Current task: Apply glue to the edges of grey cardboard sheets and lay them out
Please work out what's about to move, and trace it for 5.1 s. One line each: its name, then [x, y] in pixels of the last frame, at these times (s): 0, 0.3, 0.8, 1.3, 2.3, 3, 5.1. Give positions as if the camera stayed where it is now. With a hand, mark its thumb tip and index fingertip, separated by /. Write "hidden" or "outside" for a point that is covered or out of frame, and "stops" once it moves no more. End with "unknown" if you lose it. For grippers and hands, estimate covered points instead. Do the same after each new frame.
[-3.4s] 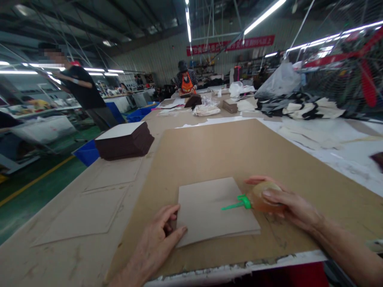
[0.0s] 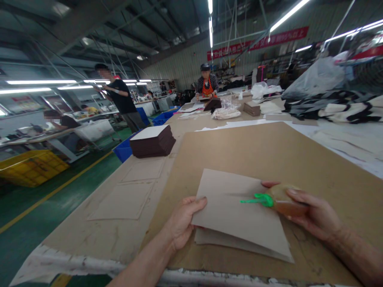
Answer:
glue bottle with green nozzle: [287, 200] [288, 198] [281, 204] [266, 208] [231, 216] [227, 188] [240, 177]
grey cardboard sheet: [238, 207] [239, 201] [235, 213] [237, 219] [236, 226] [240, 219] hidden
left hand: [209, 197]/[211, 205] [211, 190]/[211, 197] [220, 233]/[226, 244] [222, 236]/[234, 247] [223, 234]/[234, 246] [225, 230]/[233, 246] unknown

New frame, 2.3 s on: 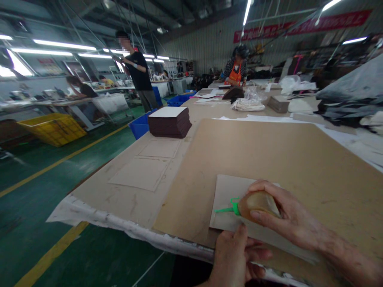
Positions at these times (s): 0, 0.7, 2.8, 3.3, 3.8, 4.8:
glue bottle with green nozzle: [257, 206] [252, 179] [268, 171] [317, 180] [335, 188] outside
grey cardboard sheet: [251, 217] [258, 212] hidden hidden [248, 207] [249, 206]
right hand: [251, 209]/[249, 196] [245, 182]/[248, 176] [262, 177]/[264, 167] [307, 183]/[308, 175] [325, 189]/[326, 182] outside/[382, 241]

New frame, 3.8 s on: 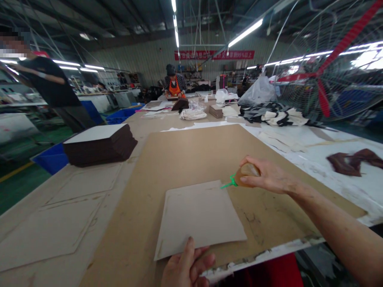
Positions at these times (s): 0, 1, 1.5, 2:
glue bottle with green nozzle: [247, 175] [282, 213] [295, 211] hidden
grey cardboard sheet: [196, 217] [196, 216] [198, 217] [168, 209]
left hand: [199, 237]/[199, 245] [199, 240]/[198, 243] [194, 240]/[196, 249] [163, 238]/[165, 247]
right hand: [241, 178]/[242, 171] [282, 224]/[271, 205] [301, 209]/[285, 198] unknown

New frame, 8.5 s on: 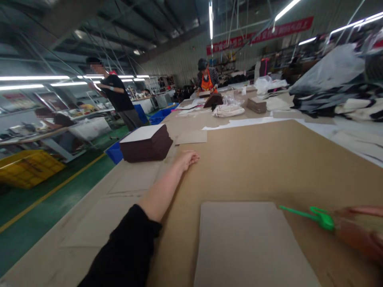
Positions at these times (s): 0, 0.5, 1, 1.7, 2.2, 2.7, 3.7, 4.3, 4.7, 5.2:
glue bottle with green nozzle: hidden hidden [378, 246] [316, 255] [309, 254] [301, 253] [250, 241] [258, 249] [256, 250] [261, 223]
grey cardboard sheet: [248, 243] [248, 243] [248, 238] [233, 231] [233, 234] [236, 216] [242, 226] [242, 230] [246, 231] [245, 223]
left hand: [197, 150]/[197, 151] [220, 262]/[214, 203] [221, 255]/[208, 208] [194, 211]/[201, 211] outside/[199, 237] [199, 242]/[206, 232] [222, 251]/[224, 240] [229, 262]/[231, 244] [227, 259]/[230, 243] [229, 264]/[231, 251]

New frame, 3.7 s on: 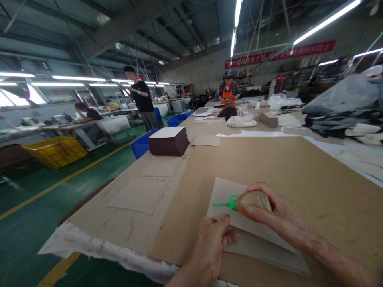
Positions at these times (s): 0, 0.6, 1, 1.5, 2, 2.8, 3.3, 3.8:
glue bottle with green nozzle: [253, 205] [257, 213] [256, 209] [261, 195] [263, 200] [262, 182] [263, 178] [257, 185]
grey cardboard sheet: [245, 215] [245, 218] [248, 219] [248, 212] [248, 214] [247, 216] [246, 216] [248, 231]
left hand: [231, 215]/[232, 213] [236, 219]/[238, 212] [235, 219]/[236, 213] [236, 220]/[238, 217] [234, 220]/[234, 221] [234, 221]/[234, 220] [234, 220]/[231, 222] [234, 239]/[228, 237]
right hand: [248, 207]/[248, 195] [253, 215]/[249, 198] [252, 211]/[250, 197] [257, 196]/[257, 185] [258, 200]/[255, 186] [256, 182]/[257, 171] [257, 179]/[259, 171] [251, 189]/[254, 181]

